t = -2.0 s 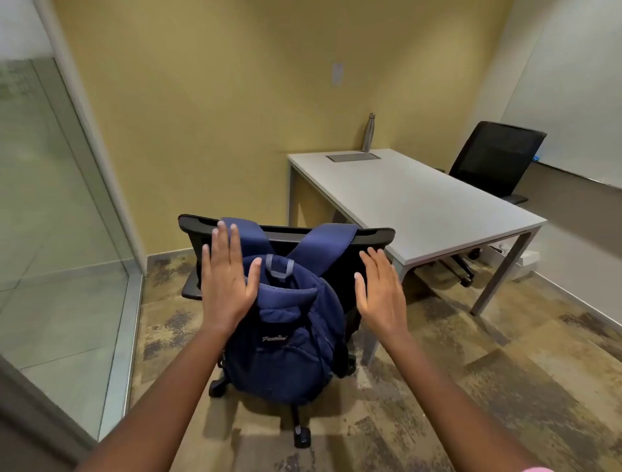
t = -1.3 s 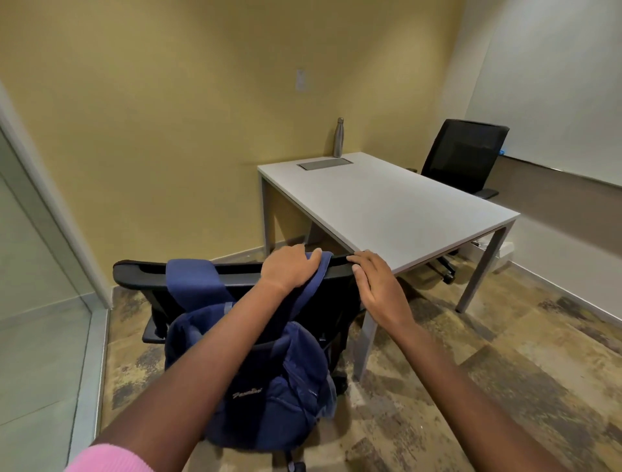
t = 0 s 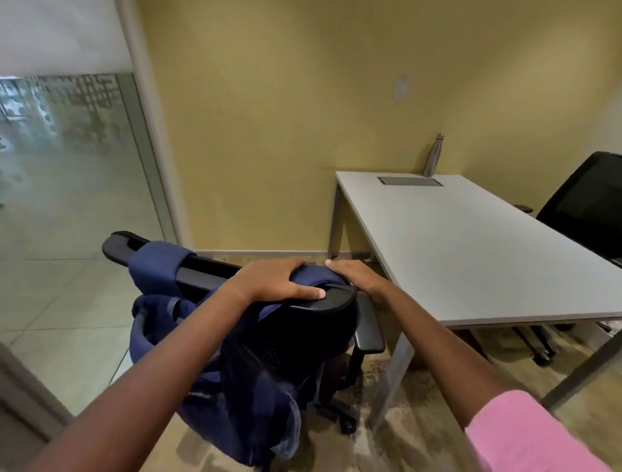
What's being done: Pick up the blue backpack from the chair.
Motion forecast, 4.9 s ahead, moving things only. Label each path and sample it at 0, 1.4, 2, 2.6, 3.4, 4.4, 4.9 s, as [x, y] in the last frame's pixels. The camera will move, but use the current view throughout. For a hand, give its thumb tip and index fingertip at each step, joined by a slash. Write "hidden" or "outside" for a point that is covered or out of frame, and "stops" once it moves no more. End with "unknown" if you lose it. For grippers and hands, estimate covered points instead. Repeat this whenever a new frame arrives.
blue backpack: [225, 384] [182, 408] [148, 408] [133, 416] [143, 395] [139, 375] [106, 359]
black office chair: [296, 346] [276, 341] stops
left hand: [324, 292]/[314, 265] [274, 334]/[285, 286] [103, 411]/[124, 370] [123, 398]/[143, 369] [162, 271]/[181, 243] [156, 209]/[171, 245] [50, 195]/[109, 230]
right hand: [326, 262]/[323, 276] [280, 337]/[285, 285] [278, 359]/[271, 310] [152, 393]/[205, 325] [190, 367]/[198, 365] [180, 361]/[182, 353] [169, 327]/[174, 321]

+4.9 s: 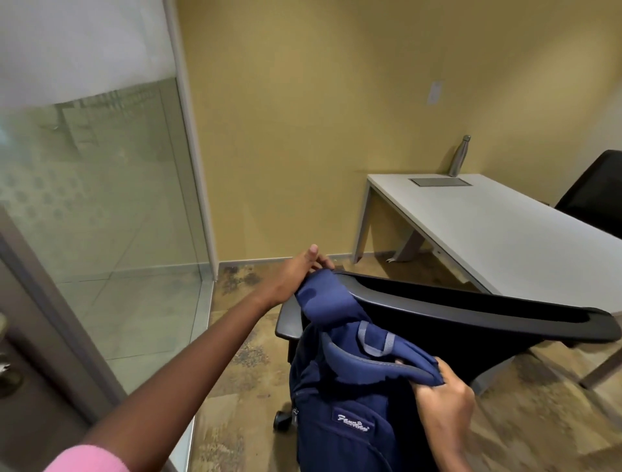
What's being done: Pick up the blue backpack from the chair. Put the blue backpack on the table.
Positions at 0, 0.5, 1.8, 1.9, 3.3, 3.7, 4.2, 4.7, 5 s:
blue backpack: [360, 414] [283, 408] [215, 274] [217, 257] [242, 157] [262, 146] [300, 130] [337, 128] [358, 124]
left hand: [319, 243]/[336, 272] [243, 321]/[250, 303] [179, 247]/[175, 240] [182, 231]/[183, 227] [219, 142]/[217, 139] [245, 118]/[240, 116] [287, 105]/[282, 103] [328, 104]/[323, 103] [350, 103]/[345, 101]
right hand: [412, 370]/[414, 364] [341, 344]/[335, 335] [273, 200]/[274, 191] [278, 191]/[280, 177] [270, 154]/[284, 152] [289, 133]/[301, 129] [323, 115]/[333, 110] [360, 111]/[368, 107] [381, 108]/[389, 105]

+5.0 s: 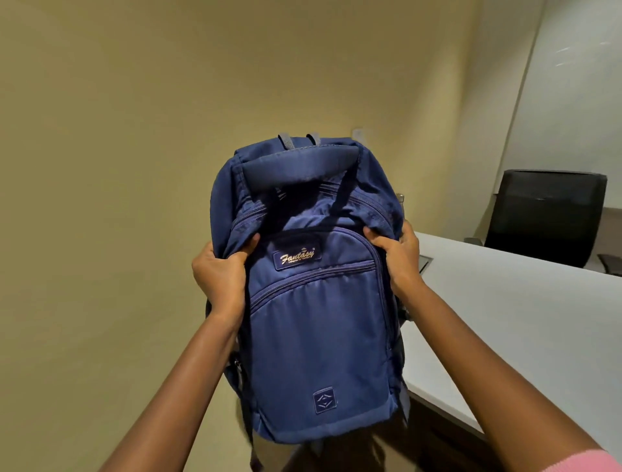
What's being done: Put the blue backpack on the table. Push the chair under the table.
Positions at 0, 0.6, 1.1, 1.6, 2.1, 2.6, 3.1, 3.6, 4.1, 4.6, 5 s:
blue backpack: [311, 290] [342, 246] [343, 244] [343, 252] [338, 248] [335, 249] [341, 245] stops
left hand: [255, 234]/[239, 234] [317, 198]/[308, 200] [330, 204]/[323, 207] [330, 224]/[311, 214] [365, 301]/[355, 277] [363, 302]/[352, 281] [352, 337]/[339, 311] [329, 369]/[313, 343] [327, 431]/[304, 395] outside outside
right hand: [364, 227]/[382, 213] [373, 189]/[378, 185] [367, 195]/[369, 195] [375, 225]/[376, 222] [375, 283]/[390, 276] [369, 279]/[383, 275] [366, 299]/[376, 294] [353, 365]/[364, 344] [357, 421]/[370, 391] outside outside

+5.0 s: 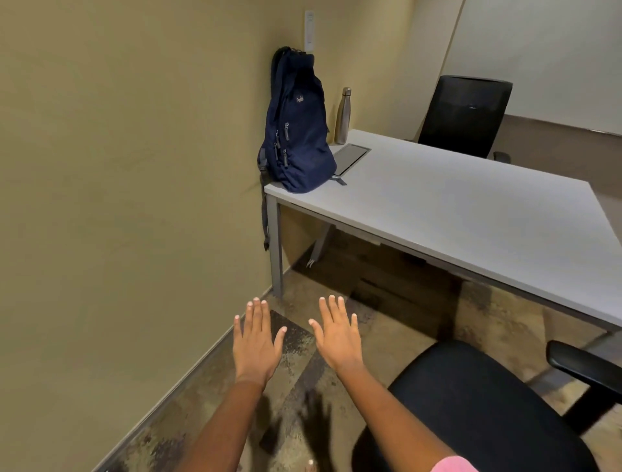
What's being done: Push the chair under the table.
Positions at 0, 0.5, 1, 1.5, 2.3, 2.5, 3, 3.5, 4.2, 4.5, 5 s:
left hand: [282, 327]/[262, 298] [334, 414]/[298, 361] outside/[342, 453] outside outside unknown
right hand: [312, 318]/[323, 295] [357, 402]/[364, 366] outside/[402, 426] outside outside outside unknown

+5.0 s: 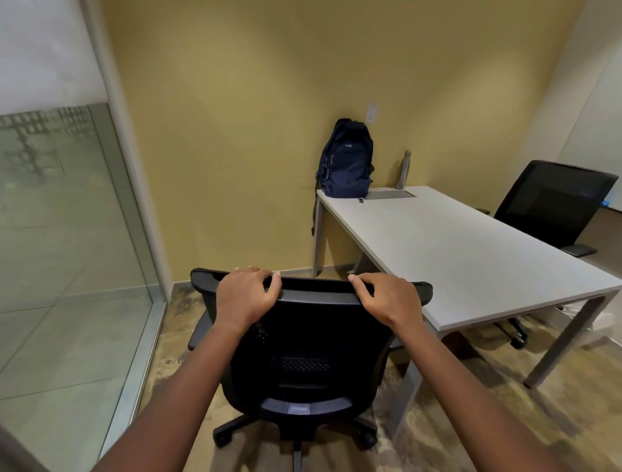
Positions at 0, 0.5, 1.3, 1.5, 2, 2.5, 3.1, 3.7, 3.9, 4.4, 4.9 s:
black office chair: [306, 350] [306, 350] [306, 350] [306, 350] [306, 350] [306, 350] [306, 350] [306, 350] [306, 350] [306, 350] [290, 182]
left hand: [275, 273]/[270, 278] [283, 245]/[274, 257] [288, 212]/[276, 226] [287, 207]/[276, 219] [276, 190]/[276, 200] [265, 180]/[266, 188] [255, 166]/[264, 176] [265, 159]/[274, 168] [270, 157]/[276, 166] [281, 153]/[285, 163] [296, 152]/[298, 162]
right hand: [351, 274]/[349, 279] [347, 248]/[347, 256] [338, 217]/[340, 223] [337, 212]/[338, 218] [320, 198]/[326, 206] [299, 187]/[309, 196] [282, 178]/[291, 191] [284, 171]/[291, 183] [285, 169]/[293, 180] [295, 165]/[300, 177] [314, 164]/[318, 176]

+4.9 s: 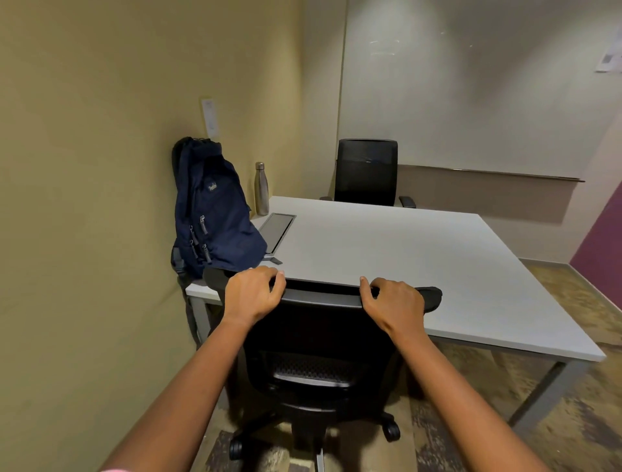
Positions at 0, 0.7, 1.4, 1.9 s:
black office chair: [316, 350] [310, 323] [309, 312] [315, 322]
left hand: [282, 271]/[272, 288] [278, 248]/[273, 262] [272, 238]/[272, 248] [281, 272]/[276, 251]
right hand: [363, 275]/[371, 292] [354, 254]/[362, 272] [351, 248]/[358, 267] [362, 271]/[366, 259]

